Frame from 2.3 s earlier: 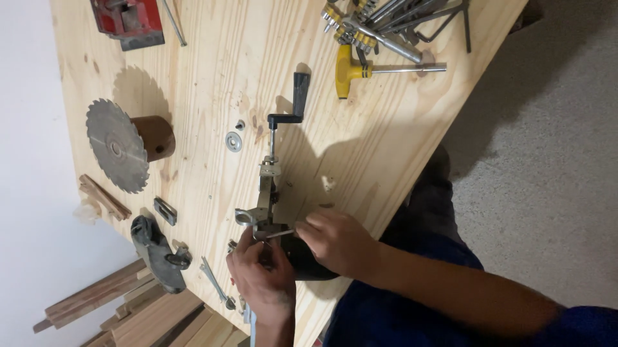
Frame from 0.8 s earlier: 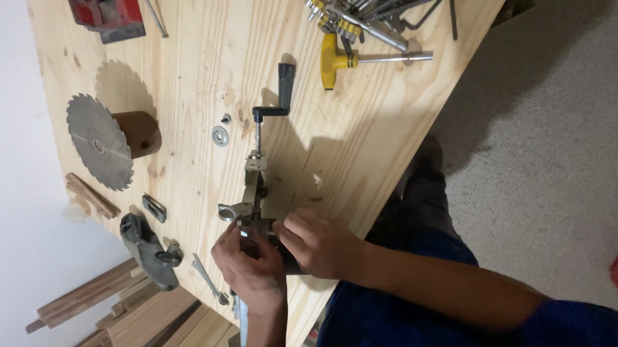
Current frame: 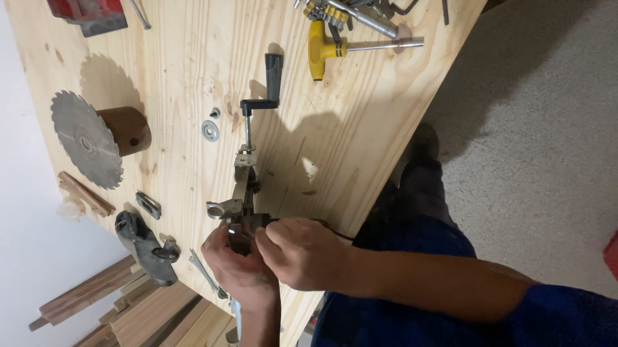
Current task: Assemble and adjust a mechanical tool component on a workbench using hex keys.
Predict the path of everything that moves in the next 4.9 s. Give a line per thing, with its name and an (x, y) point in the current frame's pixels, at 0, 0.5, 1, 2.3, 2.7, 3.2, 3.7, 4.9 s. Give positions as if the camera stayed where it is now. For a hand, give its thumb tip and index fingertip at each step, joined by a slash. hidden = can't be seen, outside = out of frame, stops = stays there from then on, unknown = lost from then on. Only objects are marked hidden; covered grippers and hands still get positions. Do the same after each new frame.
small silver wrench: (251, 234) (252, 233) hidden (257, 231) (256, 232) (256, 209) hidden (251, 232)
left hand: (242, 228)/(226, 227) (238, 235)/(228, 230) (235, 240)/(228, 224) (238, 219)/(231, 229) (233, 226)/(234, 236) (236, 218)/(233, 232) (225, 237)/(230, 235) (236, 239)/(232, 230)
right hand: (266, 245)/(262, 233) (266, 240)/(263, 228) (256, 245)/(253, 236) (268, 240)/(267, 230) (269, 241)/(274, 244) (264, 205)/(267, 204) (242, 219)/(246, 209) (268, 236)/(277, 246)

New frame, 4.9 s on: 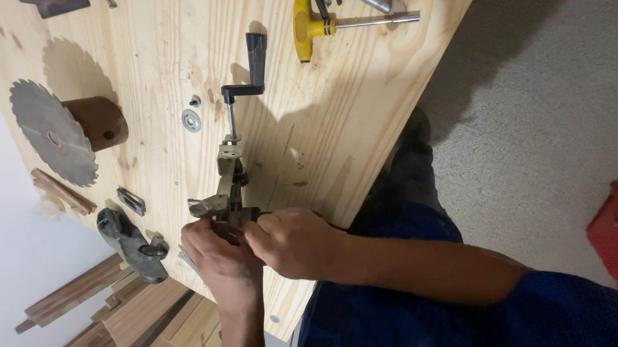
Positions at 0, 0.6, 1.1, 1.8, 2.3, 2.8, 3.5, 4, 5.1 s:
small silver wrench: (238, 229) (235, 230) (237, 225) (244, 218) (258, 281) (199, 298) (199, 298) (196, 301) (196, 303)
left hand: (223, 237)/(218, 228) (229, 234)/(215, 228) (217, 239)/(220, 233) (224, 232)/(218, 233) (225, 289)/(245, 246) (196, 278)/(190, 250) (197, 279)/(190, 254) (195, 282)/(191, 256) (192, 282)/(188, 255)
right hand: (257, 233)/(267, 244) (257, 240)/(259, 246) (255, 231)/(257, 226) (268, 225)/(275, 236) (266, 217)/(270, 238) (223, 214)/(225, 205) (220, 213)/(226, 209) (221, 215)/(223, 206) (229, 213)/(223, 200)

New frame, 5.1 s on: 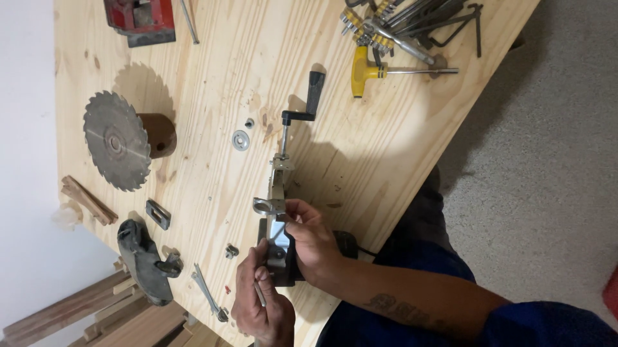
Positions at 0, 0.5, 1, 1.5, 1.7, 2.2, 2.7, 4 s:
left hand: (259, 273)/(254, 248) (313, 260)/(308, 253) (305, 232)/(278, 232) (289, 232)/(256, 229) (286, 231)/(268, 223) (277, 221)/(277, 225) (276, 238)/(273, 228) (266, 229)/(271, 223)
right hand: (280, 221)/(277, 208) (338, 268)/(321, 273) (333, 245)/(321, 234) (304, 248)/(302, 236) (311, 245)/(303, 237) (314, 241)/(306, 230) (315, 239)/(313, 232) (288, 208)/(288, 208)

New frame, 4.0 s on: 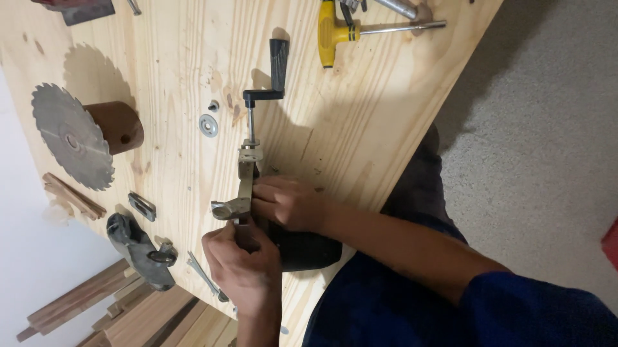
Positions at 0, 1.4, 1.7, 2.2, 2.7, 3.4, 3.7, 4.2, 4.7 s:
left hand: (229, 232)/(233, 226) (257, 230)/(236, 237) (249, 228)/(239, 235) (245, 226)/(241, 240) (249, 230)/(234, 235) (256, 237)/(242, 237) (252, 233)/(241, 239) (244, 232)/(244, 235) (257, 227)/(239, 234)
right hand: (251, 207)/(254, 204) (276, 246)/(273, 236) (273, 246)/(267, 235) (279, 243)/(273, 231) (282, 230)/(284, 224) (276, 237)/(275, 234) (279, 241)/(273, 232) (275, 247)/(268, 240) (272, 250)/(267, 233)

